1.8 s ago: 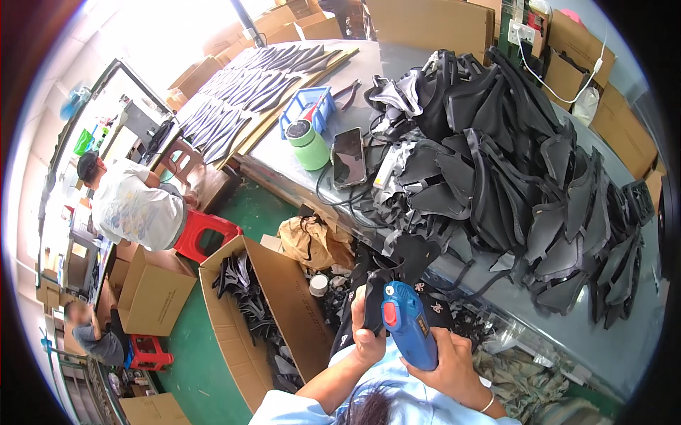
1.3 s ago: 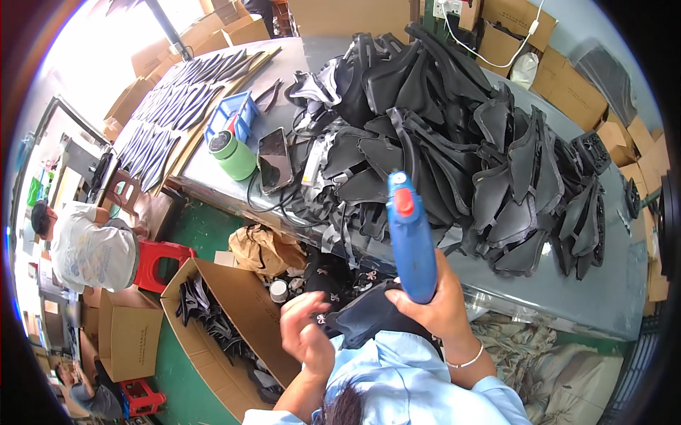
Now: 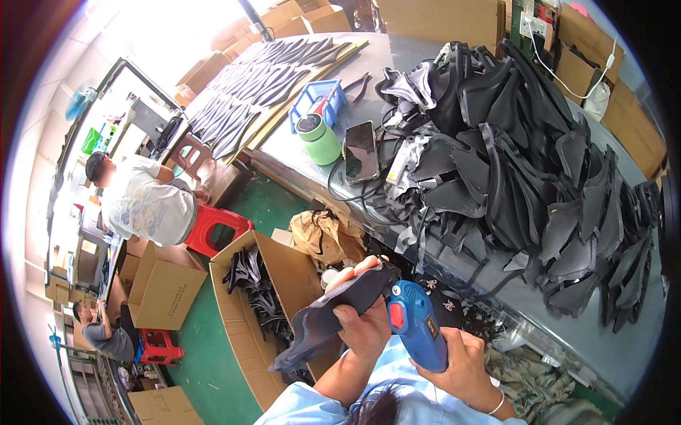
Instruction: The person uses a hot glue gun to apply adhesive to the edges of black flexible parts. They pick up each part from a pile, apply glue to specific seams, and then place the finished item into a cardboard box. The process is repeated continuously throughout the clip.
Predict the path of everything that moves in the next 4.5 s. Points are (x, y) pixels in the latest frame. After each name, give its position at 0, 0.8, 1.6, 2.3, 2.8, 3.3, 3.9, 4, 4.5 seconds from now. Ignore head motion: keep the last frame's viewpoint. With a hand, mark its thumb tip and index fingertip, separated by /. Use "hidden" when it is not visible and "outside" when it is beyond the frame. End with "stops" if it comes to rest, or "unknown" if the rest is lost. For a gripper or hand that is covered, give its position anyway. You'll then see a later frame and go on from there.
blue handheld power tool with red switch: (417, 325) (421, 321) (416, 325) (409, 335) (414, 335) (393, 341) (418, 323) (418, 323) (427, 325)
black forked saddle cover: (332, 313) (307, 296) (298, 302) (322, 283) (354, 300) (337, 288) (332, 317) (332, 317) (318, 310)
left hand: (332, 315)/(343, 266) (364, 286)/(360, 257) (368, 290)/(363, 265) (399, 297)/(403, 276) (414, 308)/(419, 291) (342, 281)/(363, 245) (363, 285)/(361, 259) (366, 286)/(363, 260) (370, 298)/(378, 276)
right hand: (414, 365)/(437, 332) (428, 356)/(444, 325) (421, 359)/(437, 331) (416, 371)/(429, 340) (414, 381)/(428, 343) (407, 377)/(416, 343) (418, 361)/(440, 330) (422, 359)/(439, 329) (435, 358)/(448, 332)

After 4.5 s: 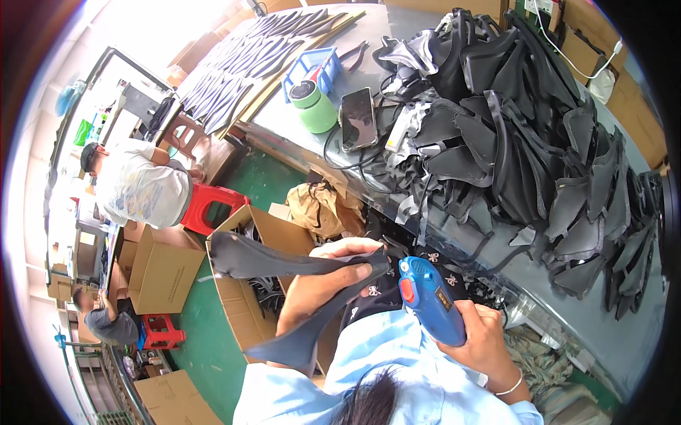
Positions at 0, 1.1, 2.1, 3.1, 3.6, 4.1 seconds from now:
blue handheld power tool with red switch: (430, 301) (401, 314) (412, 303) (407, 309) (447, 260) (470, 250)
black forked saddle cover: (314, 287) (302, 274) (334, 287) (349, 286) (403, 323) (414, 337)
left hand: (369, 272)/(377, 248) (391, 284)/(402, 261) (352, 261)/(333, 235) (383, 280)/(389, 250) (426, 339)/(434, 306) (417, 285)/(412, 288)
right hand: (438, 336)/(452, 308) (420, 343)/(431, 319) (411, 346)/(432, 314) (417, 341)/(433, 313) (429, 317)/(454, 280) (446, 304)/(465, 272)

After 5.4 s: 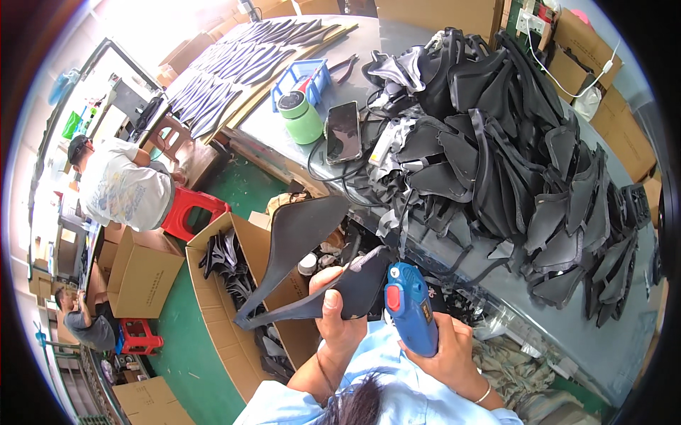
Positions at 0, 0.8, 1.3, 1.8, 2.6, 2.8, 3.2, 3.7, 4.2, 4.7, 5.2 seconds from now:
blue handheld power tool with red switch: (411, 309) (405, 315) (414, 305) (403, 304) (457, 296) (473, 287) (477, 287) (520, 293) (509, 253) (489, 258) (401, 310)
black forked saddle cover: (317, 266) (297, 248) (258, 268) hidden hidden hidden hidden hidden hidden hidden hidden
black forked saddle cover: (589, 200) (589, 200) (589, 200) (589, 200) (589, 200) (589, 200) (589, 200) (548, 147) (430, 260) (404, 286) (368, 249)
left hand: (329, 297)/(335, 267) (330, 284)/(337, 263) (254, 286)/(258, 282) (276, 324)/(280, 323) (525, 184)/(512, 184) (518, 189)/(505, 185) (572, 186)/(552, 178) (529, 187)/(529, 181) (448, 328)/(448, 332) (385, 272)/(384, 259) (349, 276)/(331, 249)
right hand: (405, 347)/(426, 316) (412, 348)/(428, 319) (414, 341)/(430, 315) (408, 341)/(423, 313) (432, 325)/(462, 311) (444, 315)/(469, 303) (444, 313)/(474, 301) (480, 303)/(502, 300) (474, 284)/(494, 275) (454, 300)/(479, 284) (403, 345)/(420, 318)

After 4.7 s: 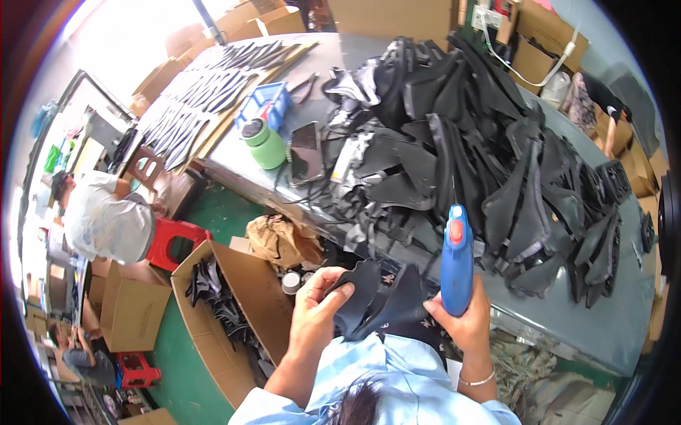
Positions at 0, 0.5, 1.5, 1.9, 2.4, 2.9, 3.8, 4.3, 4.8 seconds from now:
blue handheld power tool with red switch: (458, 260) (377, 320) (423, 254) (458, 240) (384, 310) (379, 314) (379, 315) (377, 317) (371, 322)
black forked saddle cover: (375, 297) (334, 266) (392, 323) (372, 323) (281, 302) (283, 312) (256, 308) (254, 306) (255, 257)
left hand: (353, 286)/(351, 274) (318, 293)/(299, 269) (372, 315)/(379, 285) (389, 323)/(403, 312) (281, 290)/(305, 245) (302, 301)/(309, 260) (308, 283)/(302, 254) (325, 284)/(318, 258) (327, 291)/(338, 270)
right hand: (427, 306)/(452, 287) (383, 353)/(397, 326) (400, 309)/(425, 274) (414, 299)/(436, 269) (377, 350)/(400, 318) (378, 353)/(399, 320) (387, 353)/(400, 318) (381, 354)/(397, 324) (384, 354)/(395, 326)

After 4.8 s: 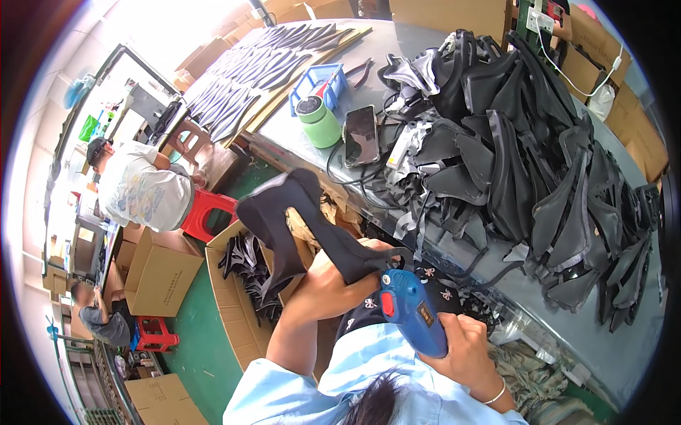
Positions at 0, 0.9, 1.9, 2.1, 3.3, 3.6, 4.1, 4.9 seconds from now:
blue handheld power tool with red switch: (412, 312) (447, 291) (426, 305) (426, 307) (411, 319) (417, 308) (413, 309) (411, 305)
black forked saddle cover: (303, 234) (361, 267) (329, 298) (320, 302) (301, 271) (319, 262) (334, 286) (334, 289)
left hand: (375, 276)/(388, 255) (408, 322)/(419, 299) (372, 265)/(369, 237) (378, 271)/(381, 247) (392, 289)/(404, 269) (354, 263)/(354, 217) (342, 267)/(323, 233) (364, 272)/(357, 237)
right hand: (420, 346)/(435, 319) (424, 340)/(449, 304) (423, 347)/(446, 314) (424, 348)/(446, 316) (424, 349)/(436, 325) (424, 343)/(439, 315) (415, 347)/(433, 319) (418, 342)/(437, 310)

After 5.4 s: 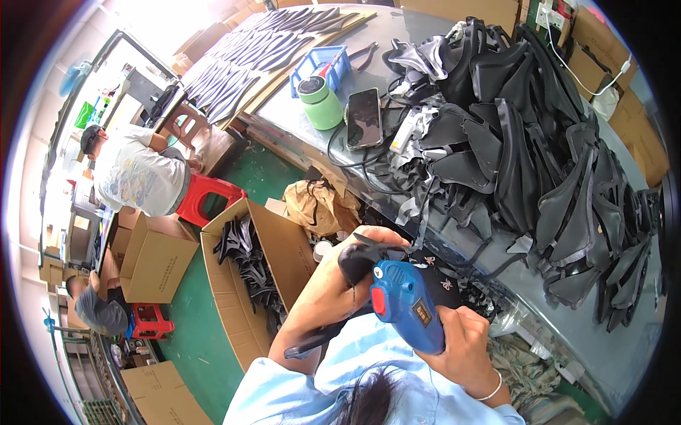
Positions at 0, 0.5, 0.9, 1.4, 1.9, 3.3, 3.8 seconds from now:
blue handheld power tool with red switch: (406, 305) (459, 252) (505, 229) (483, 237) (458, 262) (423, 302) (413, 304)
black forked saddle cover: (356, 276) (387, 323) (404, 286) (389, 274) (361, 257) (312, 229) (298, 251)
left hand: (388, 272)/(397, 245) (414, 337)/(440, 298) (421, 315)/(438, 287) (391, 297)/(403, 273) (356, 278)/(368, 255) (333, 262)/(347, 240) (305, 263)/(304, 257)
right hand: (414, 338)/(433, 311) (425, 313)/(458, 273) (461, 277)/(487, 260) (455, 288)/(485, 261) (436, 312)/(464, 282) (429, 336)/(448, 308) (424, 337)/(436, 308)

